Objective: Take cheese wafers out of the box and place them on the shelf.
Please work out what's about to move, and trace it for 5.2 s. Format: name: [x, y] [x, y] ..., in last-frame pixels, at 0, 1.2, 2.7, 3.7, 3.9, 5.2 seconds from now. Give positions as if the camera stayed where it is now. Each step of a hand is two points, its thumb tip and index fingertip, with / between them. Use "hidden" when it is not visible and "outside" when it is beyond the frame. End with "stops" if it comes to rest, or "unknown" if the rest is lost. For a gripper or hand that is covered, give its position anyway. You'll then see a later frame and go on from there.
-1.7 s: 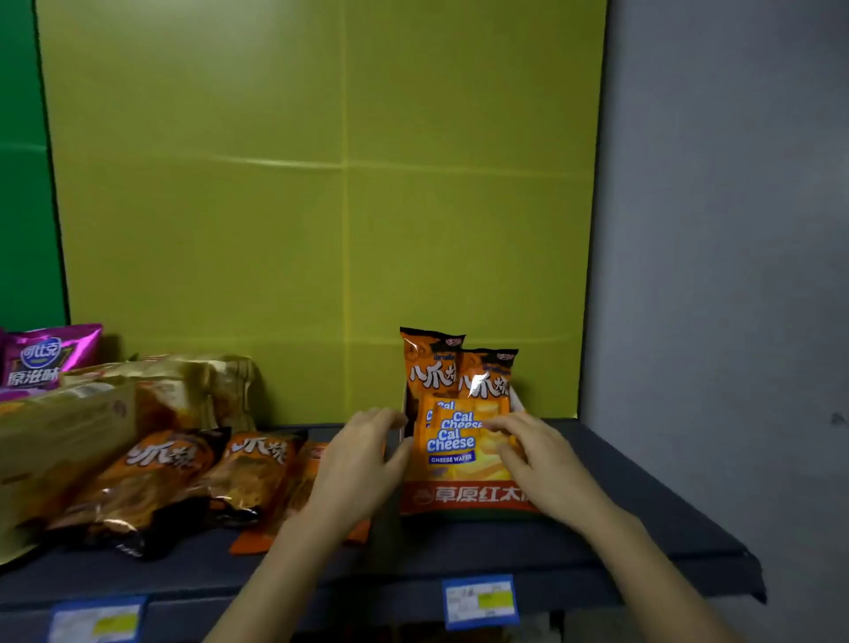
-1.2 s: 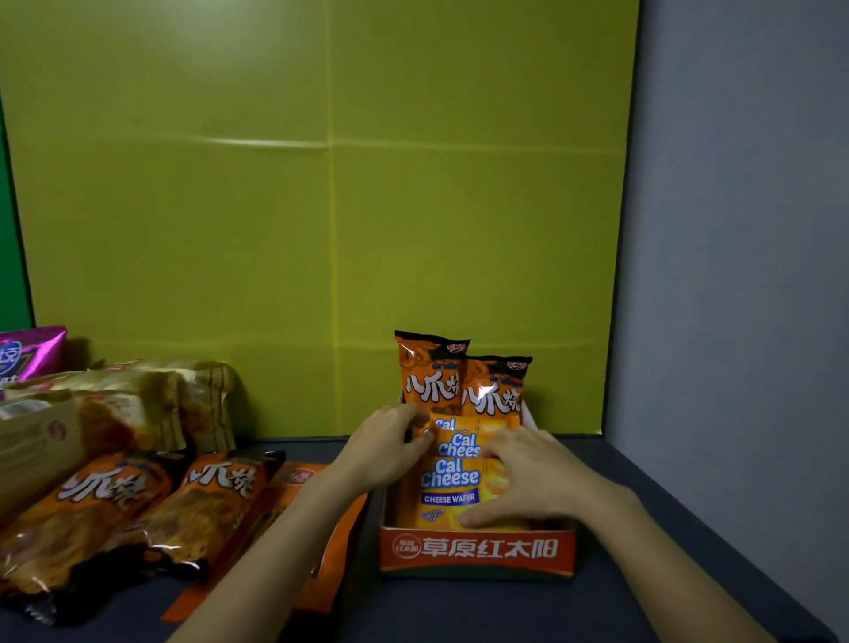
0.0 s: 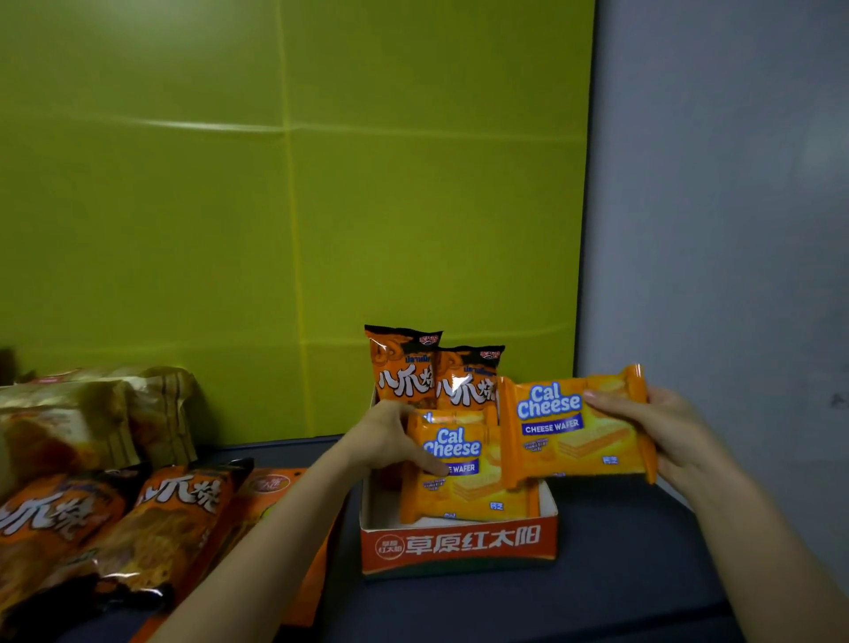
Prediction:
orange Cal Cheese wafer pack: [577, 428] [256, 443] outside outside outside outside
orange Cal Cheese wafer pack: [471, 467] outside hidden outside outside outside
left hand: [444, 467]/[439, 430] outside unknown
right hand: [592, 415]/[576, 391] [281, 394]/[273, 386] outside outside outside outside

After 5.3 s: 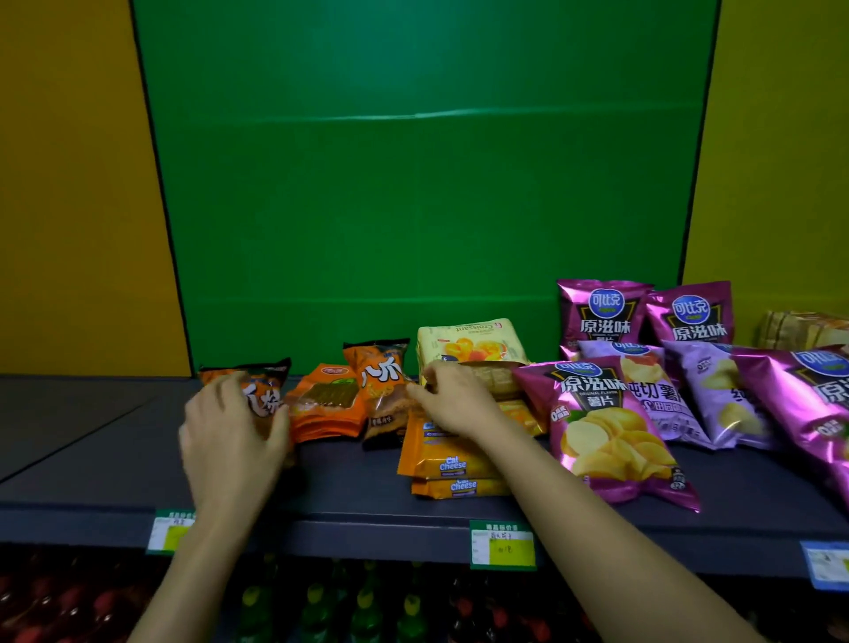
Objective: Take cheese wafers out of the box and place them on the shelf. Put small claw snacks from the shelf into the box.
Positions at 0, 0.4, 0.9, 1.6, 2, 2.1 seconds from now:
orange and black claw snack bag: [259, 395] [251, 425] [251, 388] [566, 294] outside outside
orange and black claw snack bag: [382, 387] [376, 382] [370, 363] [798, 295] outside outside
left hand: [282, 410]/[240, 383] [278, 425]/[234, 430] [281, 407]/[251, 383] [622, 325]/[581, 287] outside outside
right hand: [406, 381]/[425, 374] [354, 394]/[400, 367] [369, 368]/[400, 341] [771, 312]/[840, 282] outside outside

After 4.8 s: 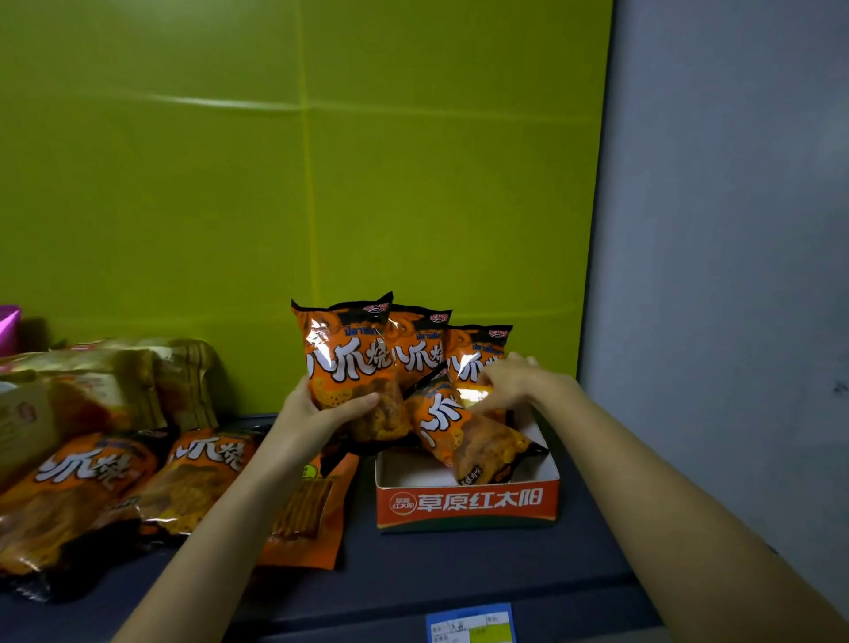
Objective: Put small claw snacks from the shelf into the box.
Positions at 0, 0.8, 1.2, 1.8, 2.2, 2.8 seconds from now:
orange Cal Cheese wafer pack: [475, 396] [514, 329] [519, 371] [494, 348] [500, 351] [549, 368]
orange and black claw snack bag: [353, 374] [415, 395] [426, 400] [432, 353] [430, 381] [438, 401]
orange and black claw snack bag: [471, 435] [471, 435] [471, 435] [472, 427] [491, 405] [491, 405]
left hand: [378, 394]/[352, 360] [433, 403]/[406, 387] [451, 402]/[445, 404] [455, 377]/[444, 348] [440, 403]/[408, 365] [442, 400]/[416, 371]
right hand: [466, 411]/[485, 386] [523, 312]/[537, 312] [540, 349]/[523, 359] [525, 337]/[494, 340] [537, 336]/[512, 344] [582, 340]/[565, 344]

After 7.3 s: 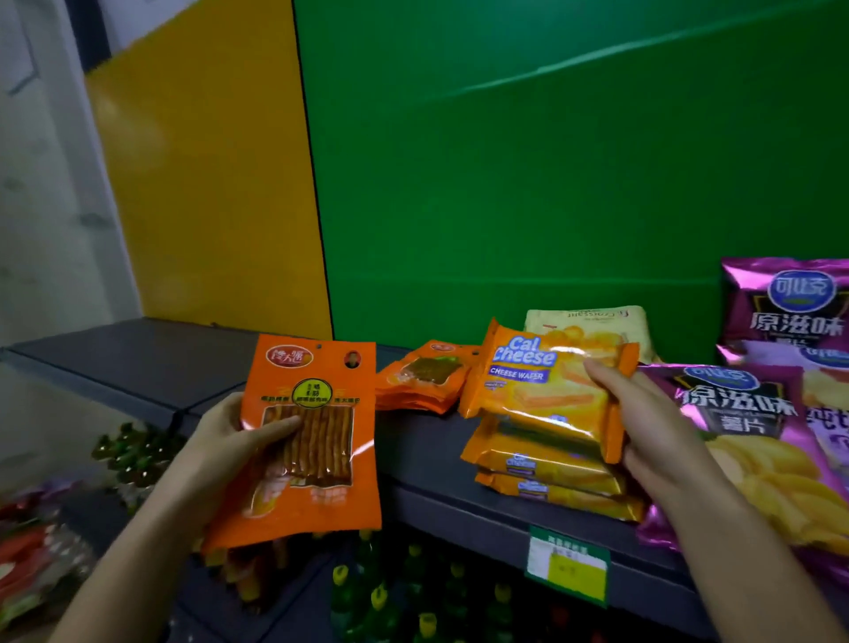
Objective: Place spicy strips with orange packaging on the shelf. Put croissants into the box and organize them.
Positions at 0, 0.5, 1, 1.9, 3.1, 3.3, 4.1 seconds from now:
orange Cal Cheese wafer pack: [550, 387] [547, 419] [538, 423] stops
orange spicy strips packet: [305, 444] [341, 393] [389, 348] [421, 367] stops
cream and gold croissant bag: [590, 331] [590, 331] [590, 331] [590, 331] [581, 348] [569, 334] [576, 212]
left hand: [300, 415]/[290, 406] [336, 379]/[332, 370] [385, 339]/[383, 340] [420, 340]/[408, 320] [567, 345]/[564, 360] [553, 333]/[549, 337] [557, 228]/[551, 214]
right hand: [578, 359]/[572, 350] [564, 388]/[590, 361] [537, 355]/[554, 332] [508, 357]/[518, 355] [697, 372]/[723, 349] [690, 343]/[708, 327] [748, 313]/[741, 296]

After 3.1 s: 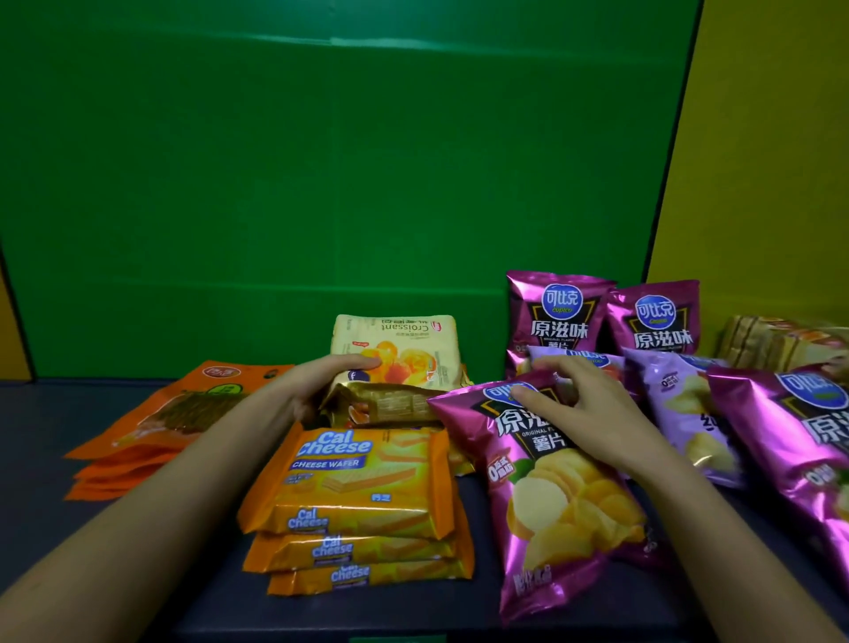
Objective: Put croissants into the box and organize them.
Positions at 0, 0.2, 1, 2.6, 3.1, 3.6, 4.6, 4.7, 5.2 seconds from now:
cream and gold croissant bag: [395, 365] [383, 350] [387, 212] outside outside outside hidden hidden outside
left hand: [382, 364]/[379, 381] [365, 353]/[362, 356] [367, 232]/[357, 213] outside unknown
right hand: [507, 390]/[523, 361] [500, 359]/[510, 340] [549, 331]/[540, 313] outside outside outside outside outside outside

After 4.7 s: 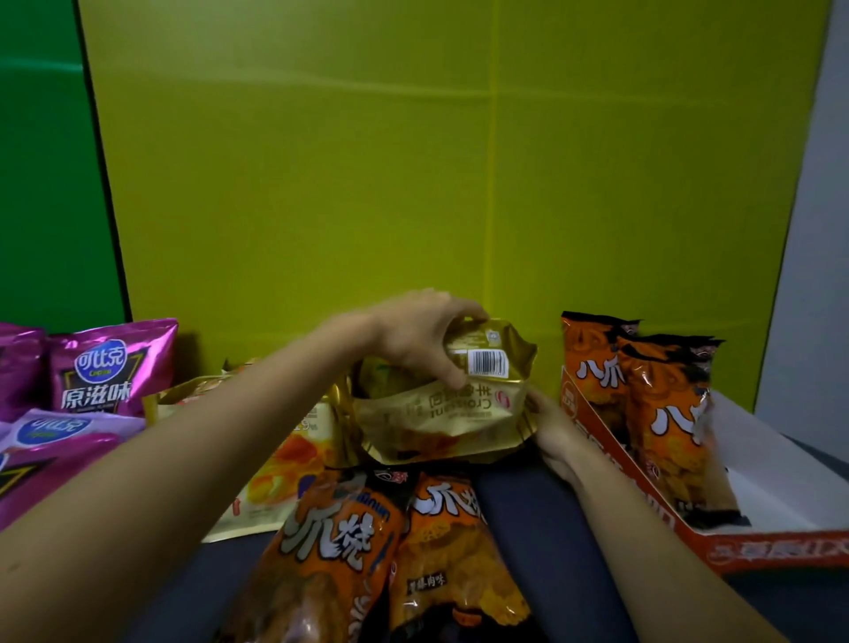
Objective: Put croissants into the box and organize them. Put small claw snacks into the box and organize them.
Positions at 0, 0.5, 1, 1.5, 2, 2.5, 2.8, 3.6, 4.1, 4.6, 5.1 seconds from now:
cream and gold croissant bag: [440, 398] [452, 433] [453, 426] [455, 430] stops
orange and black claw snack bag: [321, 563] [321, 563] [321, 563] [321, 563] [321, 563] [311, 615] [311, 626] [732, 407] [704, 419] [682, 425] [710, 424]
orange and black claw snack bag: [451, 557] [451, 557] [451, 557] [451, 557] [451, 557] [456, 576] [471, 586] outside outside [823, 397] [775, 434]
left hand: [467, 381]/[488, 313] [468, 438]/[477, 361] [447, 436]/[466, 358] [450, 401]/[461, 351] [333, 495]/[307, 492] [344, 614]/[344, 554] outside/[345, 562] [818, 413]/[730, 359] [772, 428]/[687, 379] [740, 440]/[674, 397] [768, 415]/[667, 368]
right hand: [506, 401]/[494, 384] [509, 408]/[496, 392] [524, 389]/[505, 383] [532, 394]/[525, 375] [546, 425]/[560, 384] [421, 533]/[441, 552] [422, 575]/[431, 558] outside outside [827, 411]/[824, 371] [779, 458]/[773, 385]

